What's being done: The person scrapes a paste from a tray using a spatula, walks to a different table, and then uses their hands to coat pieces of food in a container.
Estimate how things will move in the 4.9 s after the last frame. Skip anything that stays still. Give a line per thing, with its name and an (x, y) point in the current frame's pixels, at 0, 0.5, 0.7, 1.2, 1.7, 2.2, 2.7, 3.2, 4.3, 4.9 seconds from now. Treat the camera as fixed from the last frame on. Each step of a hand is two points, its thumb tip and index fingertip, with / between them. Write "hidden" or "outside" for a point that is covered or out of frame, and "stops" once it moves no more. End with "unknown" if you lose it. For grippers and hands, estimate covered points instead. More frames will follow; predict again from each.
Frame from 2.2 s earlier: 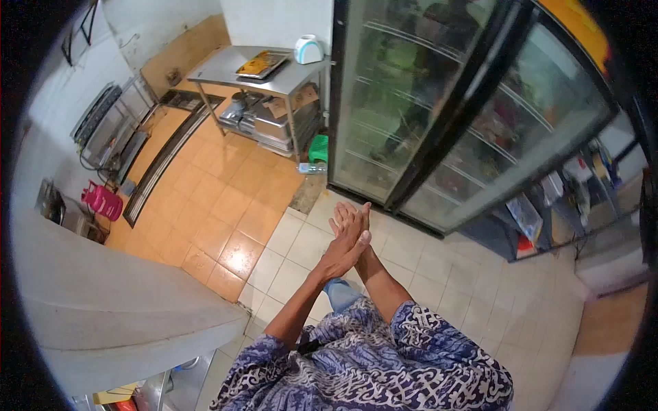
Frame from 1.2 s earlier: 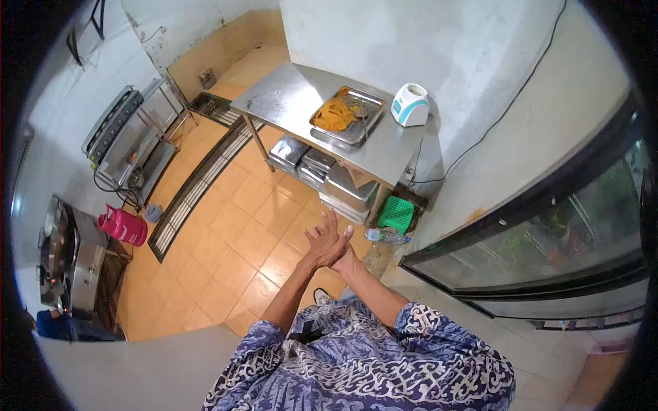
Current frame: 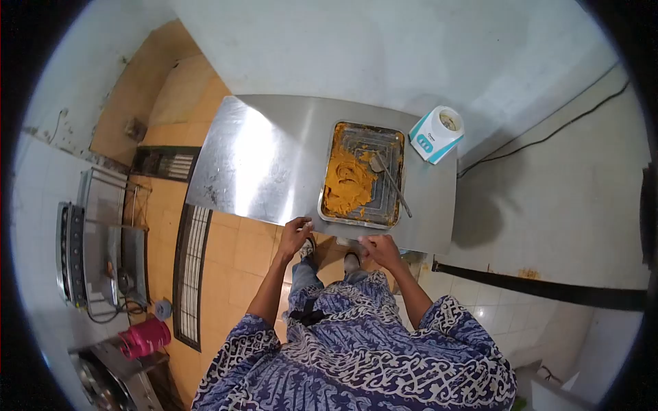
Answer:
metal tongs used as a spatula: (389, 180) (389, 172) (391, 169) (376, 177) (373, 180) (384, 182) (384, 182) (366, 196) (366, 188) (351, 193)
left hand: (311, 224)/(311, 221) (322, 206)/(323, 205) stops
right hand: (363, 242)/(363, 244) (395, 202)/(400, 195) (397, 188)/(399, 182) (384, 202)/(388, 189) (376, 206)/(380, 190) (389, 203)/(397, 194) (386, 203)/(392, 198) (373, 225)/(376, 208) (373, 215)/(376, 200) (356, 212)/(363, 198)

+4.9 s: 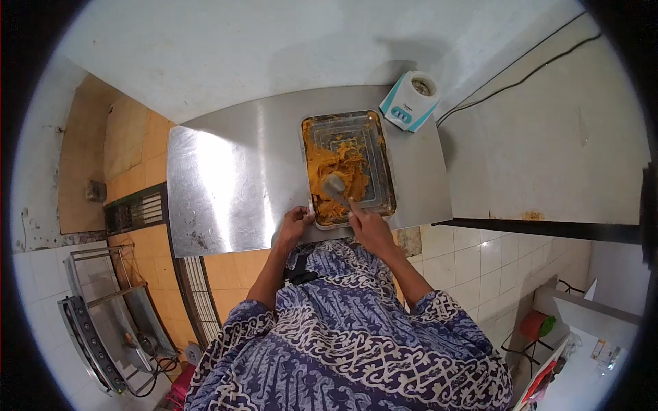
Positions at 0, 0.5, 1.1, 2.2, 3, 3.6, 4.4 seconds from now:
metal tongs used as a spatula: (339, 194) (326, 207) (347, 174) (374, 163) (378, 167) (358, 169) (350, 182)
right hand: (352, 216)/(353, 198) (341, 223)/(338, 205) (356, 187)/(356, 179) (381, 174)/(382, 166) (388, 184)/(388, 181) (365, 193)/(368, 187) (366, 204)/(369, 196)

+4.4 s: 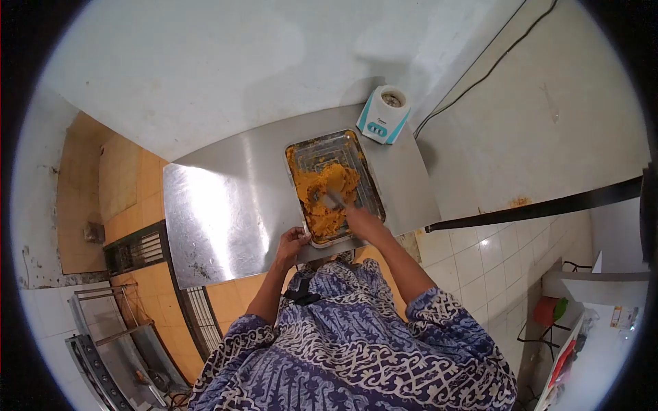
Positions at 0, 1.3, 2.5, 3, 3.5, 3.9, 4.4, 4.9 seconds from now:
metal tongs used as a spatula: (336, 200) (358, 195) (342, 206) (367, 181) (349, 196) (340, 205) (347, 172) (332, 218)
right hand: (354, 219)/(356, 212) (372, 210)/(373, 211) (357, 228)/(355, 215) (377, 196)/(376, 186) (363, 206)/(361, 199) (363, 223)/(358, 211) (360, 180)/(358, 176) (358, 229)/(349, 218)

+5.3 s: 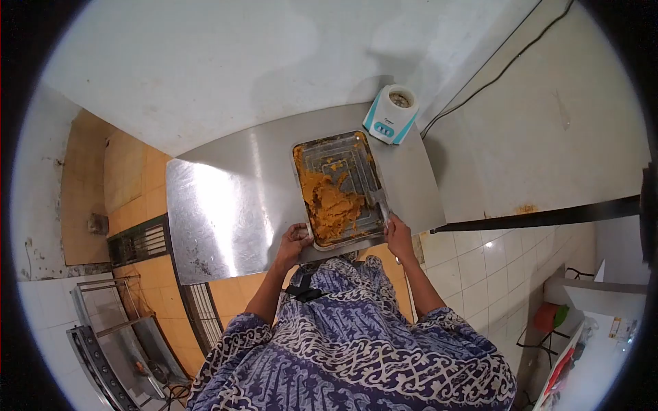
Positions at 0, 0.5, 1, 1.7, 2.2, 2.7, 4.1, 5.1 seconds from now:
metal tongs used as a spatula: (381, 204) (357, 205) (339, 217) (342, 210) (354, 193) (344, 214) (342, 180) (316, 205)
left hand: (311, 239)/(305, 223) (315, 235)/(306, 217) (315, 235)/(306, 220) (315, 236)/(309, 221) (315, 236)/(309, 222) (314, 236)/(311, 220) (315, 237)/(312, 230) (317, 241)/(314, 233)
right hand: (387, 220)/(385, 217) (362, 223)/(364, 211) (357, 234)/(352, 220) (358, 226)/(354, 215) (366, 210)/(365, 203) (360, 229)/(354, 219) (357, 187)/(352, 190) (327, 219)/(327, 211)

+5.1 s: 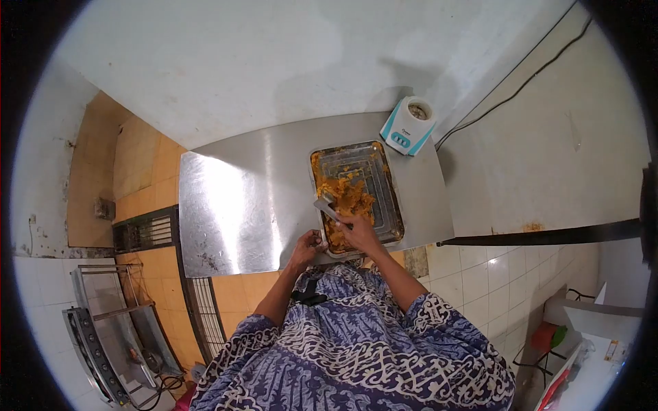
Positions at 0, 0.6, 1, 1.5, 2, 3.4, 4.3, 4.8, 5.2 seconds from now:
metal tongs used as a spatula: (328, 210) (347, 176) (364, 177) (343, 205) (353, 173) (351, 223) (357, 203) (356, 206) (346, 221)
right hand: (338, 224)/(339, 216) (357, 182)/(356, 181) (372, 181)/(370, 178) (356, 220)/(357, 217) (358, 189)/(356, 182) (371, 243)/(366, 230) (371, 221)/(370, 211) (367, 221)/(368, 210) (358, 241)/(358, 235)

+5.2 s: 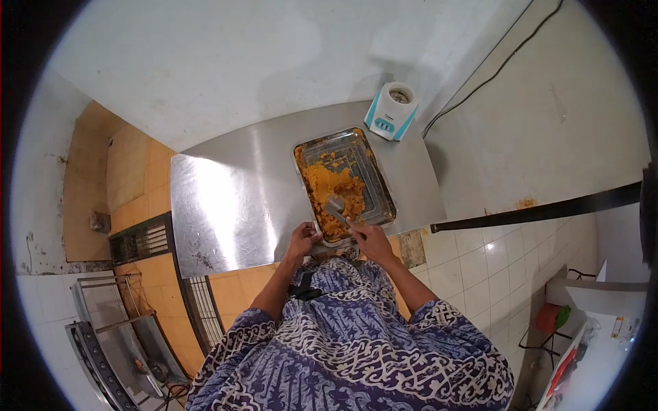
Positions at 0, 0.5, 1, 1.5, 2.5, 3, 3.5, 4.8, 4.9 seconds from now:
metal tongs used as a spatula: (336, 212) (344, 205) (347, 199) (336, 225) (325, 224) (313, 189) (304, 156) (346, 189) (354, 196)
left hand: (320, 233)/(316, 228) (321, 231)/(316, 228) (321, 233)/(317, 228) (320, 232)/(318, 227) (311, 229)/(309, 216) (313, 233)/(312, 219) (314, 235)/(311, 224) (321, 227)/(321, 228) (320, 228)/(320, 228)
right hand: (350, 231)/(350, 225) (361, 221)/(358, 216) (360, 216)/(359, 212) (354, 240)/(353, 232) (344, 235)/(340, 227) (325, 201)/(325, 195) (310, 167)/(312, 167) (366, 201)/(364, 197) (375, 206)/(374, 204)

